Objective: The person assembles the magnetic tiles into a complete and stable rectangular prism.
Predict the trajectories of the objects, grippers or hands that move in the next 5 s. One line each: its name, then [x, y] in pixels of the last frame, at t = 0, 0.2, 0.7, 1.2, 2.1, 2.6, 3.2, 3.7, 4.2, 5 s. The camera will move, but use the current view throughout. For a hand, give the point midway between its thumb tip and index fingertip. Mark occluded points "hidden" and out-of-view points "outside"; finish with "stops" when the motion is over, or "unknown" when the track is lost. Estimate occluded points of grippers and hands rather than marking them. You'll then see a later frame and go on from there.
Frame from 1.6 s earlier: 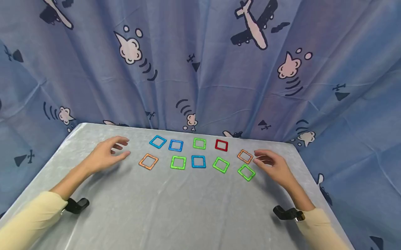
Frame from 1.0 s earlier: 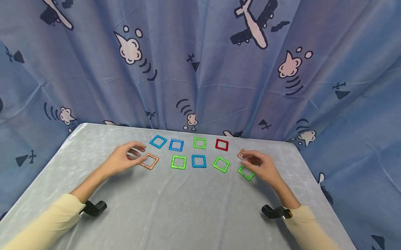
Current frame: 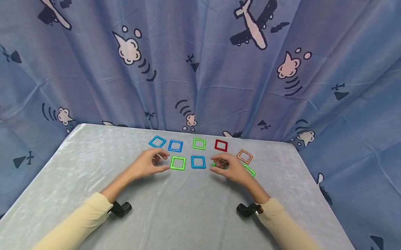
left hand: [177, 162] [178, 163] [182, 165] [184, 167] [183, 169] stops
right hand: [218, 165] [214, 165] [206, 167] [204, 166] [204, 168] [203, 168] [201, 171] [199, 171] stops

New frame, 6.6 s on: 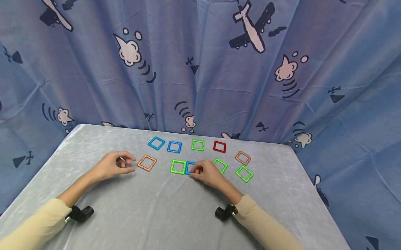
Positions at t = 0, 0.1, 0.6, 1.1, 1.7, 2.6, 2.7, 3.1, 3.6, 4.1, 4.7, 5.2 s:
orange and dark blue square magnetic tile: [147, 163] [147, 163] [147, 163] [147, 163] [147, 163] [148, 163] [148, 163] [148, 162] [149, 160] [151, 158] [154, 160] [157, 160]
left hand: [143, 166] [142, 166] [150, 165] [149, 164] [152, 166] [156, 169] [157, 169] [157, 167] [157, 164] [160, 160] [161, 157] [163, 156]

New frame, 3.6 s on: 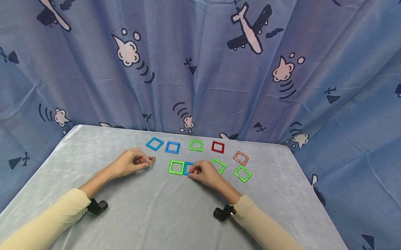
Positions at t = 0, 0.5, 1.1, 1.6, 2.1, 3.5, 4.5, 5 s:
orange and dark blue square magnetic tile: [147, 160] [150, 159] [152, 160] [155, 161] [157, 161] [164, 163] [167, 163] [168, 163]
left hand: [156, 164] [159, 161] [159, 157] [161, 156] [162, 155] [171, 156] [176, 159] [178, 160]

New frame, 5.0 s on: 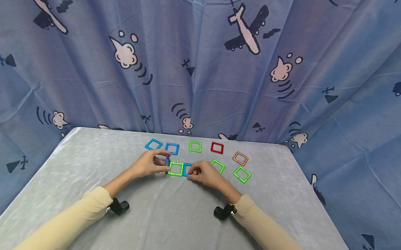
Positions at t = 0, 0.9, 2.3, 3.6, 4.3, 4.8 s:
green square magnetic tile: [217, 167] [217, 167] [217, 167] [216, 162] [206, 167] [197, 169]
right hand: [195, 176] [229, 171] [221, 174] [223, 168] [217, 165] [208, 165]

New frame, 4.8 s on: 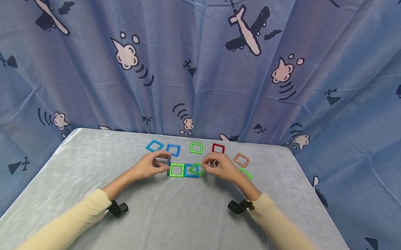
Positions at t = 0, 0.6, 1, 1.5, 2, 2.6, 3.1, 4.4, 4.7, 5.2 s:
green square magnetic tile: [198, 170] [190, 173] [183, 175] [177, 175] stops
right hand: [209, 166] [201, 169] [192, 171] [187, 171] [185, 171] [184, 170] [183, 171] [194, 168] [204, 169] [218, 170]

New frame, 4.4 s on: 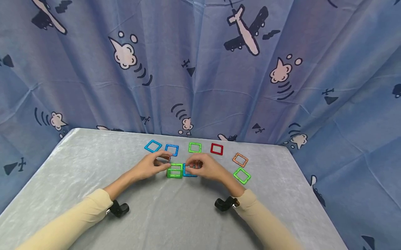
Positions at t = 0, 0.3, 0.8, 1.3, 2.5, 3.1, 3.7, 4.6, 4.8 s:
green square magnetic tile: [242, 176] [242, 176] [242, 176] [242, 176] [242, 176] [242, 176] [241, 176] [231, 164] [226, 165]
right hand: [193, 168] [202, 169] [217, 170] [232, 172] [250, 178] [247, 181] [248, 182] [242, 168] [237, 167]

